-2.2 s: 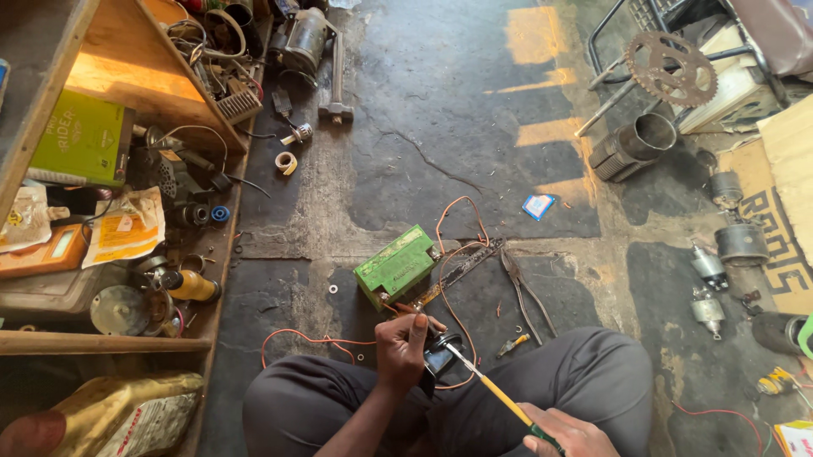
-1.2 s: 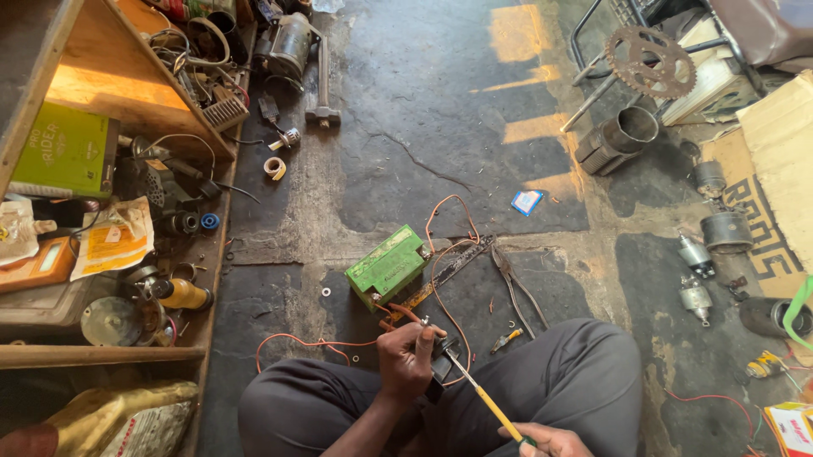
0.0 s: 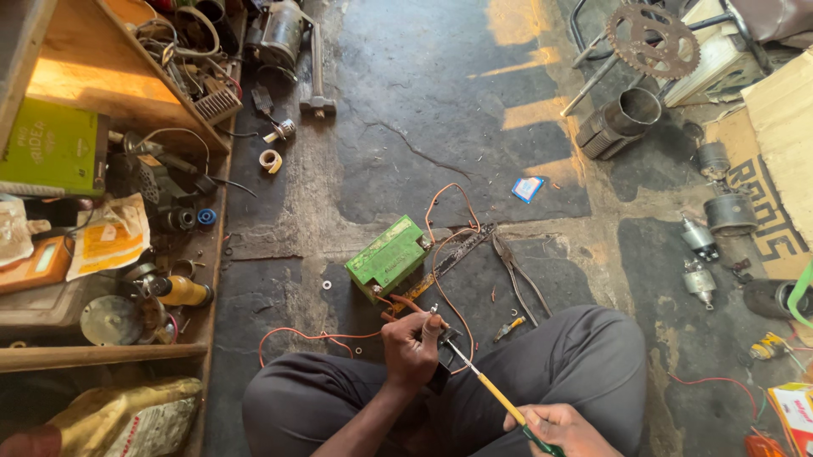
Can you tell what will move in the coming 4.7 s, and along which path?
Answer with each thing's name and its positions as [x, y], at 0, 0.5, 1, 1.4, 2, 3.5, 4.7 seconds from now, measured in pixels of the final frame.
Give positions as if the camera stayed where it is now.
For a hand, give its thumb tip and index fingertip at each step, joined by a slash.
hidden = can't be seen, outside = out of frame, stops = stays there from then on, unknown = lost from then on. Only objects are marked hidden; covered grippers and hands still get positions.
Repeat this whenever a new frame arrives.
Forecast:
black and brass vehicle horn: [440, 357] [444, 343] [427, 350] [432, 340] [471, 338] [456, 328] [455, 324]
yellow screwdriver with green handle: [504, 402] [505, 392] [453, 318] [453, 307] [468, 289] [461, 290] [461, 284]
small silver spanner: [431, 314] [418, 297] [403, 345] [398, 325] [414, 352] [417, 327] [404, 324]
left hand: [439, 312]/[438, 324] [427, 301]/[440, 313] [412, 339]/[419, 327] [417, 325]/[418, 324] [431, 349]/[422, 342] [430, 328]/[423, 322] [421, 327]/[416, 319]
right hand: [532, 417]/[512, 430] [524, 418]/[515, 426] [447, 313]/[419, 310] [442, 325]/[430, 303] [498, 303]/[440, 302] [483, 297]/[440, 308] [482, 293]/[438, 309]

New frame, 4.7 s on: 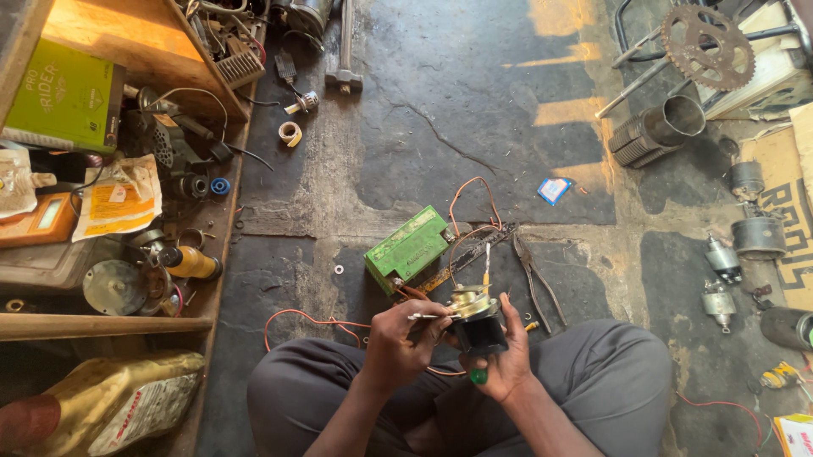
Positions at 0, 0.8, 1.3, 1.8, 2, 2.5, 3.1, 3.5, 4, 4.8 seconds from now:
small silver spanner: [431, 316] [431, 328] [443, 313] [433, 307] [428, 316] [414, 302] [429, 307] [436, 315] [437, 315] [446, 356]
left hand: [448, 321]/[443, 312] [449, 325]/[444, 317] [449, 324]/[448, 313] [449, 324]/[445, 310] [447, 323]/[444, 313] [427, 308]/[429, 290] [437, 314]/[438, 305] [443, 319]/[444, 308] [445, 323]/[445, 311] [460, 353]/[462, 339]

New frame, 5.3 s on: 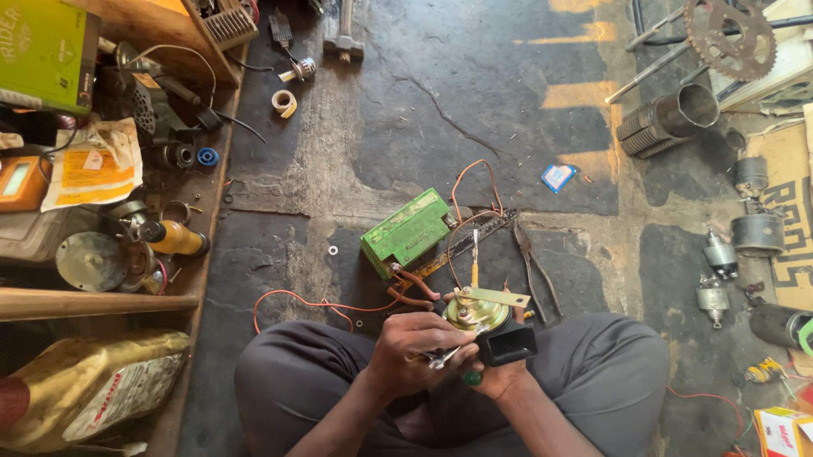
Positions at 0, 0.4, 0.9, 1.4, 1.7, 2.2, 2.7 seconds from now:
black and brass vehicle horn: [492, 328] [489, 324] [487, 321] [491, 312] [486, 313] [482, 309] [473, 302]
yellow screwdriver with green handle: [475, 279] [476, 278] [478, 277] [489, 271] [489, 269] [481, 273] [482, 331]
small silver spanner: [447, 355] [449, 353] [453, 350] [444, 319] [444, 318] [437, 314] [423, 286]
left hand: [473, 352]/[467, 339] [473, 349]/[467, 337] [472, 346]/[469, 331] [458, 319]/[458, 309] [455, 323]/[453, 309] [455, 319]/[455, 307] [450, 289]/[454, 290]
right hand: [514, 294]/[451, 297] [513, 294]/[451, 296] [510, 291]/[453, 297] [514, 285]/[464, 300] [513, 281]/[466, 296] [505, 282]/[465, 302] [508, 289]/[461, 311]

